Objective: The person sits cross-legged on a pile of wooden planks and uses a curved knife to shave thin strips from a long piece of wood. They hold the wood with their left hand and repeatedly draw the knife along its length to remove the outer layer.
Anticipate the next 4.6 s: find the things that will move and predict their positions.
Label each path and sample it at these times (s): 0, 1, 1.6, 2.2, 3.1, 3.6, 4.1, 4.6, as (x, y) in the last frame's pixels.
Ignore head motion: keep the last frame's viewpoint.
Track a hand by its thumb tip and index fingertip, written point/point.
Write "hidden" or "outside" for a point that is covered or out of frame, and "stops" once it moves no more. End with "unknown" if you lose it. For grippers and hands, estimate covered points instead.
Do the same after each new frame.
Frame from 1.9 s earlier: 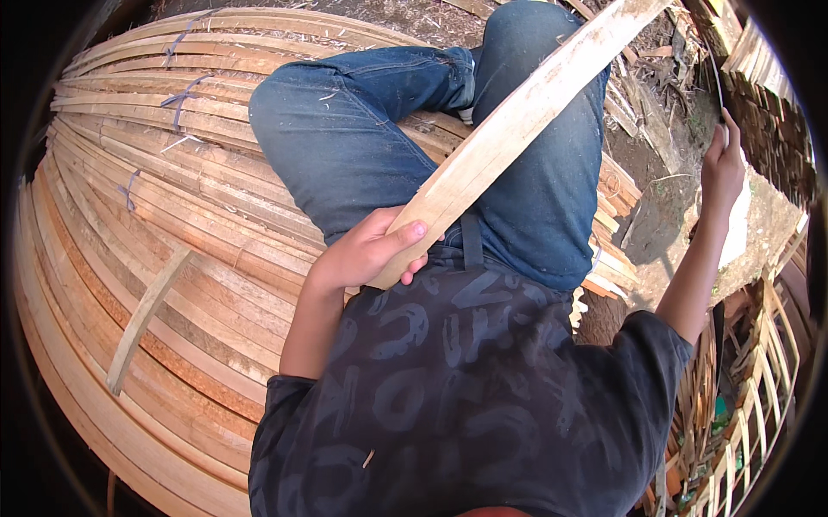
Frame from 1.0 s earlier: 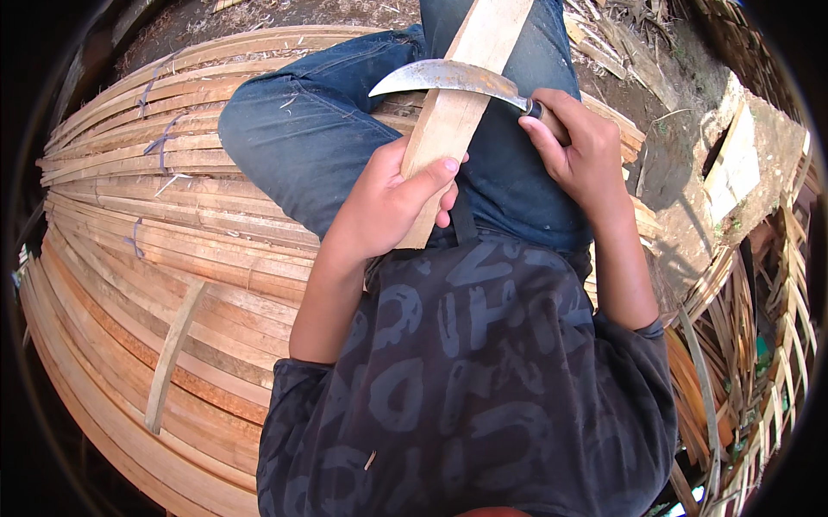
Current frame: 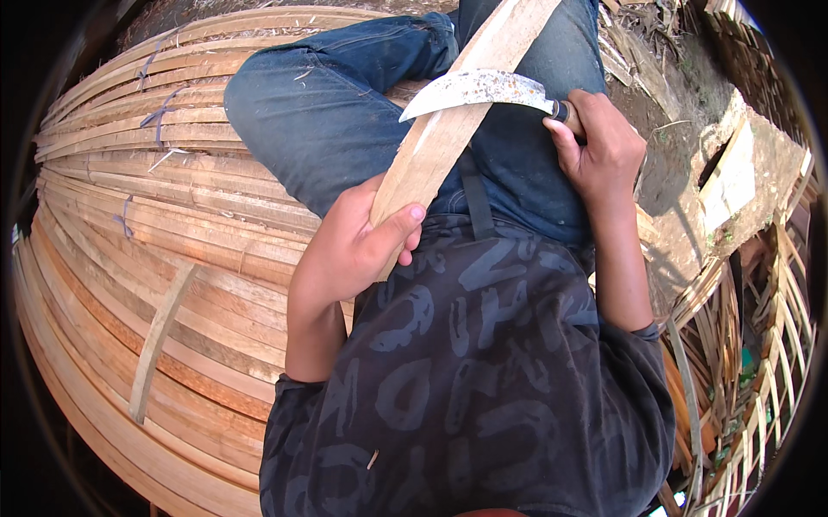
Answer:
long wooden slat: (484, 61) (499, 79) (506, 78) (513, 74) (484, 54) (484, 64) (492, 70) (498, 71)
curved knife: (505, 88) (539, 49) (584, 40) (711, 27) (589, 47) (540, 86) (506, 88) (529, 81)
left hand: (422, 203)/(430, 199) (458, 191)/(447, 182) (456, 185)/(453, 173) (475, 182)/(459, 170) (457, 151)/(424, 92) (451, 168)/(429, 141) (433, 178)/(411, 145) (448, 181)/(436, 146)
right hand: (538, 117)/(568, 101) (565, 110)/(590, 117) (597, 87)/(616, 95) (708, 72)/(674, 79) (591, 95)/(597, 101) (564, 139)/(578, 140) (540, 145)/(560, 141) (560, 117)/(598, 122)

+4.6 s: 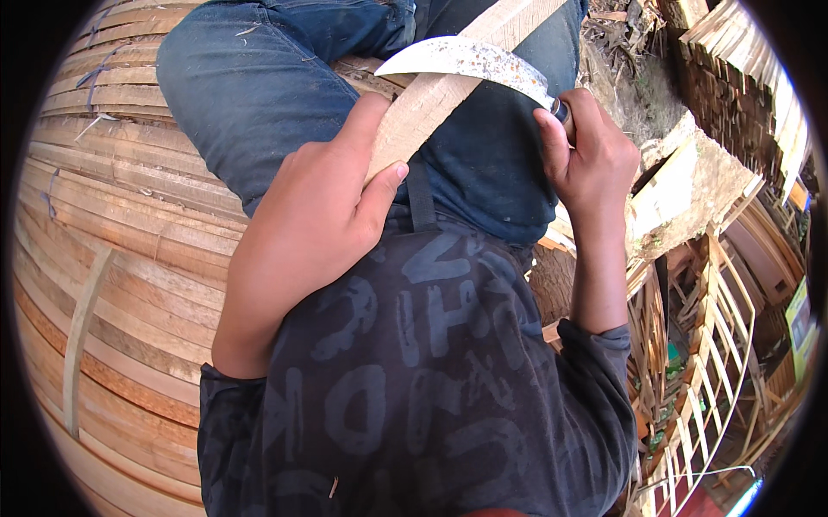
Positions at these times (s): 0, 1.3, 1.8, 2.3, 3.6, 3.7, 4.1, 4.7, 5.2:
long wooden slat: (472, 48) (490, 63) (495, 57) (492, 59) (472, 55) (471, 53) (466, 49) (458, 55) (469, 48)
curved knife: (498, 66) (499, 66) (495, 57) (476, 64) (549, 36) (568, 39) (499, 45) (472, 65) (524, 34)
left hand: (392, 162)/(383, 121) (413, 181)/(398, 151) (422, 183)/(406, 149) (425, 175)/(412, 148) (347, 170)/(350, 145) (346, 172)/(350, 147) stops
right hand: (525, 108)/(564, 119) (541, 104)/(584, 115) (538, 91)/(579, 96) (529, 93)/(572, 93) (542, 89)/(562, 107) (550, 75)/(571, 90) (510, 125)/(527, 141) (512, 131)/(528, 148) (520, 97)/(531, 108)

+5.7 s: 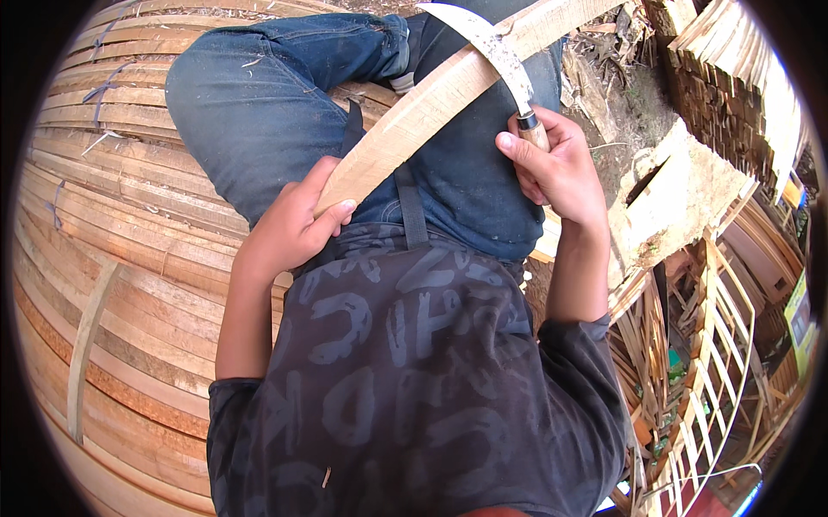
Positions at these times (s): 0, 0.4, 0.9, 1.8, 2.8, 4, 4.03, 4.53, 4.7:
long wooden slat: (468, 74) (500, 88) (494, 90) (483, 89) (439, 55) (439, 62) (442, 62) (445, 58) (454, 51)
curved knife: (505, 62) (675, 118) (548, 83) (575, 83) (515, 57) (516, 23) (536, 19) (522, 16) (530, 14)
left hand: (352, 201)/(354, 176) (364, 201)/(368, 180) (365, 203)/(366, 181) (357, 205)/(361, 184) (370, 174)/(363, 148) (411, 166)/(403, 154) (411, 167)/(402, 156) (416, 173)/(401, 156) (414, 166)/(403, 152)
right hand: (493, 138)/(510, 151) (583, 109)/(585, 123) (532, 145)/(539, 156) (559, 159)/(565, 169) (523, 129)/(539, 117) (530, 57)/(549, 56) (541, 51)/(557, 52) (523, 56)/(544, 53) (537, 45)/(556, 47)

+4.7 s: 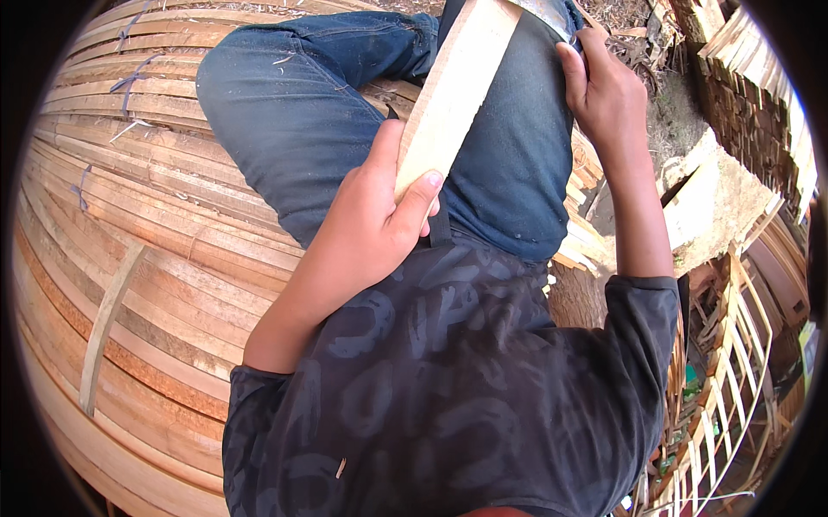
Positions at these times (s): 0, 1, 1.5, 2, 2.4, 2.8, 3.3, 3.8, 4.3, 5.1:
long wooden slat: (474, 54) (493, 44) (476, 40) (474, 51) (471, 48) (472, 45) (480, 49) (483, 52) (498, 62) (503, 60)
curved knife: (550, 16) (551, 2) (432, 92) (478, 44) (502, 28) (570, 5) (526, 26) (489, 70) (557, 41) (566, 36)
left hand: (436, 169)/(426, 154) (436, 166)/(428, 152) (408, 183)/(409, 160) (414, 187)/(415, 160) (385, 183)/(391, 154) (386, 183)/(394, 156) (389, 169)/(393, 146) (388, 177)/(389, 157) (396, 179)/(404, 155) (407, 179)/(412, 155)
right hand: (558, 47)/(578, 48) (569, 35)/(590, 32) (489, 106)/(530, 99) (512, 108)/(538, 109) (526, 86)/(548, 108) (561, 65)/(580, 71) (524, 90)/(536, 86) (527, 117)/(548, 119) (561, 78)/(582, 89) (576, 75)/(588, 84)

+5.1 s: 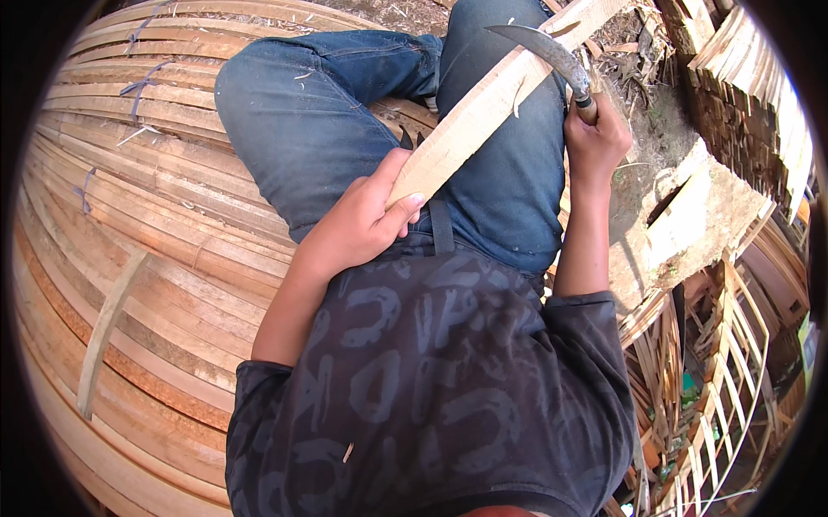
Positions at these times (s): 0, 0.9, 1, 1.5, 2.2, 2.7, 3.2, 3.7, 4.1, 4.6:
long wooden slat: (507, 85) (492, 87) (492, 86) (490, 88) (506, 95) (505, 96) (497, 101) (506, 101) stops
curved knife: (563, 61) (535, 76) (534, 72) (480, 124) (570, 82) (557, 79) (538, 93) (561, 81) (497, 106) (563, 68)
left hand: (418, 194)/(422, 172) (392, 191)/(397, 165) (391, 190)/(396, 164) (391, 193)/(395, 169) (398, 192)/(403, 164) (407, 202)/(407, 174) (410, 204)/(413, 178) (408, 203)/(410, 175) (422, 220)/(418, 188) (431, 223)/(425, 195)
right hand: (571, 97)/(582, 106) (544, 129)/(552, 156) (539, 126)/(546, 150) (503, 178)/(523, 188) (566, 108)/(582, 121) (539, 136)/(557, 148) (543, 146)/(556, 151) (550, 131)/(566, 127) (523, 158)/(538, 139) (571, 117)/(587, 117)

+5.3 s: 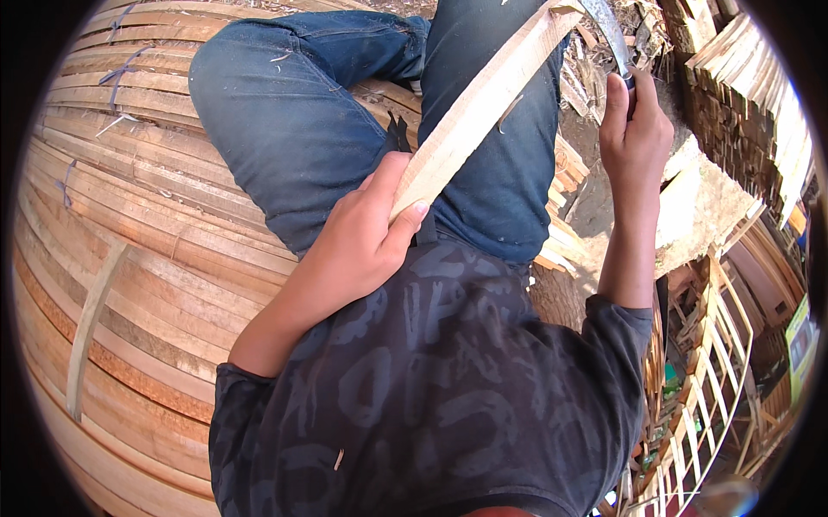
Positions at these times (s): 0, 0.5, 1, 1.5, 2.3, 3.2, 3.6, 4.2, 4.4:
long wooden slat: (495, 85) (484, 80) (479, 86) (485, 77) (481, 88) (459, 79) (454, 80) stops
curved knife: (613, 36) (499, 66) (509, 46) (580, 34) (647, 36) (443, 97) (517, 61) (475, 98) (472, 99)
left hand: (420, 201)/(416, 176) (414, 195)/(412, 169) (409, 203)/(406, 174) (413, 193)/(409, 166) (404, 199)/(400, 171) (372, 210)/(366, 171) (370, 202)/(367, 173) stops
right hand: (607, 78)/(616, 80) (544, 93)/(568, 93) (555, 76)/(579, 83) (579, 60)/(602, 72) (628, 49)/(639, 63) (461, 160)/(480, 139) (534, 106)/(552, 113) (504, 134)/(528, 137) (496, 136)/(524, 134)

